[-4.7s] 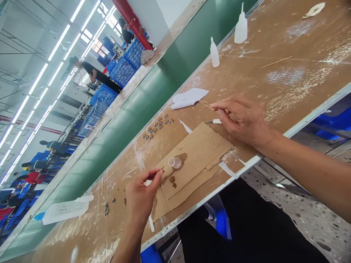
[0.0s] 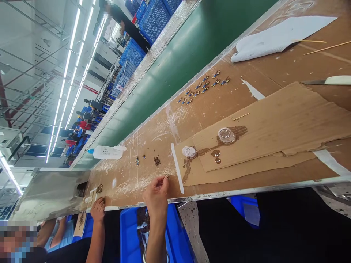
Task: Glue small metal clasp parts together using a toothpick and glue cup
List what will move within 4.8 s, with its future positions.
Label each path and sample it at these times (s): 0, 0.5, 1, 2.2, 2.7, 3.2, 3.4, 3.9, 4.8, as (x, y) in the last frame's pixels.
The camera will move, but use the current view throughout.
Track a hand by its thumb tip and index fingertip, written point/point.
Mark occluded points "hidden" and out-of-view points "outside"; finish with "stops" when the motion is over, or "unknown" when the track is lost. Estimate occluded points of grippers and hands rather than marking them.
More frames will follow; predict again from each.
small metal clasp: (167, 177) (167, 175) (179, 202) (197, 234) (205, 241) (194, 223) (166, 144) (195, 98) hidden
small round metal cap: (168, 177) (168, 175) (180, 202) (200, 232) (207, 239) (196, 223) (167, 143) hidden hidden
left hand: (167, 179)/(166, 181) (168, 177)/(167, 179) (174, 205)/(174, 204) (193, 239)/(192, 239) (197, 249)/(205, 255) (187, 233)/(191, 233) (161, 151)/(162, 151) (192, 95)/(190, 101) (145, 167)/(149, 165)

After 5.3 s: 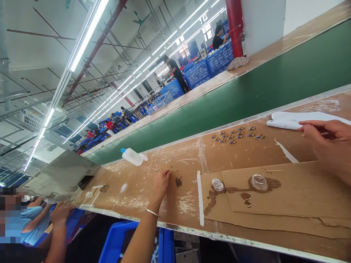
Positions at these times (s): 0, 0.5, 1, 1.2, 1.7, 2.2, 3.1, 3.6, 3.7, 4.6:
small round metal cap: (172, 167) (170, 164) (189, 199) stops
left hand: (169, 173)/(171, 173) (175, 168)/(173, 168) (187, 202)/(190, 207) (188, 198)/(191, 202) (182, 207)/(189, 203) (184, 208)/(189, 202) (185, 210)/(191, 202) (185, 210)/(191, 201) (185, 209)/(191, 202) (166, 173)/(166, 175)
right hand: (307, 130)/(298, 126) (305, 130)/(297, 126) (302, 131)/(293, 127) (301, 132)/(294, 128) (302, 132)/(292, 129) (301, 133)/(292, 129) (294, 131)/(291, 128) (300, 137)/(290, 130) (300, 136)/(289, 130) (296, 131)/(291, 129)

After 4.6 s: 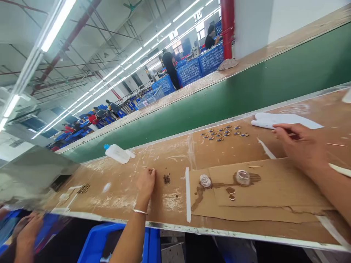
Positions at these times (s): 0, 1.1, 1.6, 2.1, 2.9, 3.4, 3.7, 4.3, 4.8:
small metal clasp: (151, 171) (231, 167) (244, 165) (252, 167) (246, 167) (179, 193) stops
left hand: (152, 171)/(153, 173) (226, 170)/(221, 169) (238, 168)/(233, 169) (244, 168)/(240, 171) (237, 171)/(230, 171) (177, 196)/(171, 195) stops
right hand: (274, 130)/(269, 128) (275, 126)/(265, 125) (275, 125)/(263, 125) (276, 124)/(264, 124) (279, 123)/(266, 123) (273, 130)/(264, 128) stops

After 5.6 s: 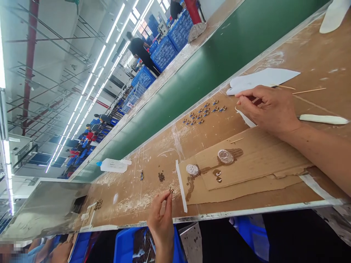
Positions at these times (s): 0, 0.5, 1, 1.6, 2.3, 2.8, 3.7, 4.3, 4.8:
small metal clasp: (171, 191) (190, 222) (207, 239) (214, 245) (207, 142) (206, 116) hidden hidden hidden
small round metal cap: (172, 191) (191, 223) (208, 239) (215, 245) hidden hidden hidden hidden hidden
left hand: (170, 198)/(169, 196) (188, 231)/(185, 224) (205, 248)/(200, 240) (208, 250)/(211, 257) unknown
right hand: (243, 100)/(235, 99) (230, 156)/(219, 156) (218, 242)/(212, 241) (225, 246)/(217, 246) (257, 89)/(251, 90) (257, 84)/(249, 88) (261, 87)/(252, 89) (253, 100)/(248, 98) (253, 100)/(248, 98)

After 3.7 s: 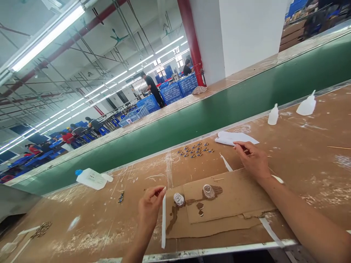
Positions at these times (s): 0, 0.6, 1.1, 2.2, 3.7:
left hand: (166, 191)/(166, 190) (155, 226)/(157, 224) (164, 220)/(162, 212) (176, 208)/(175, 193) (181, 196)/(180, 197)
right hand: (238, 145)/(233, 144) (233, 152)/(230, 149) (233, 151)/(230, 149) (234, 149)/(230, 147) (235, 148)/(229, 147)

